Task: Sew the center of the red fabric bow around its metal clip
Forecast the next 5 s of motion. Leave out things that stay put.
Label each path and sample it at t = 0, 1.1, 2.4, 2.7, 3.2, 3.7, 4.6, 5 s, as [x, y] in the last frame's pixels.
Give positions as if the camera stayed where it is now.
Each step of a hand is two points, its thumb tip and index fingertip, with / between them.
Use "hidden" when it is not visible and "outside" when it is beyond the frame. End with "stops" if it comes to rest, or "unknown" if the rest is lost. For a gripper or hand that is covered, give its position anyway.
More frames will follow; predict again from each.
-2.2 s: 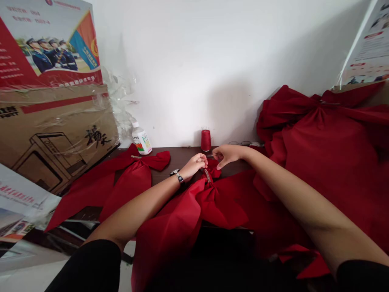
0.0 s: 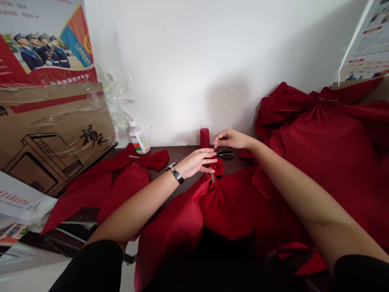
red fabric bow with metal clip: [203, 203] [202, 201] [196, 197] stops
black-handled scissors: [222, 153] [222, 153] [222, 153] [222, 153] [222, 153] [224, 154] [226, 164] [226, 165]
left hand: [213, 155]/[216, 150] [211, 157]/[214, 163] [209, 157]/[210, 164] [210, 159]/[210, 165] [210, 160]/[208, 164] stops
right hand: [214, 145]/[215, 148] [220, 177]/[226, 169] [207, 160]/[206, 161] [210, 154]/[213, 157] [216, 148]/[216, 147] [222, 153]/[224, 153] [224, 165]/[232, 170] [224, 167]/[231, 171]

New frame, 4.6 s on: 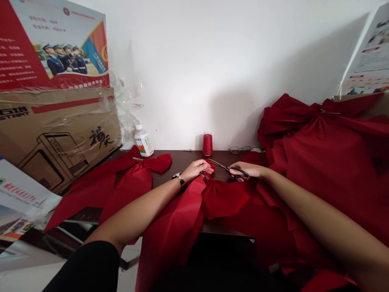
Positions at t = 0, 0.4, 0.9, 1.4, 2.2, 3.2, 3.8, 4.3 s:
red fabric bow with metal clip: [198, 200] [199, 200] [199, 200] [198, 201] [210, 210] stops
black-handled scissors: [230, 170] [230, 171] [224, 171] [228, 161] stops
left hand: [211, 163]/[209, 168] [211, 163]/[209, 167] [212, 163]/[210, 167] [212, 163]/[210, 168] [221, 170]/[222, 173] [218, 168]/[215, 171] stops
right hand: [227, 172]/[234, 177] [226, 173]/[234, 177] [219, 174]/[228, 176] [223, 165]/[231, 167] [220, 165]/[221, 167] [218, 166]/[220, 170] stops

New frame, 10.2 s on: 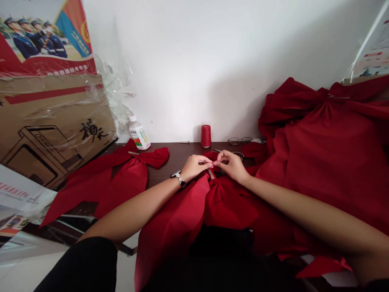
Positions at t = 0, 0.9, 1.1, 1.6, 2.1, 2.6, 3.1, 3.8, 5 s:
right hand: [212, 163]/[219, 162] [214, 164]/[214, 165] [215, 164]/[214, 165] [214, 167]/[214, 169] [214, 168]/[213, 170] [213, 166]/[211, 164] [210, 170]/[211, 166] [209, 171]/[212, 168] [213, 169]/[213, 170]

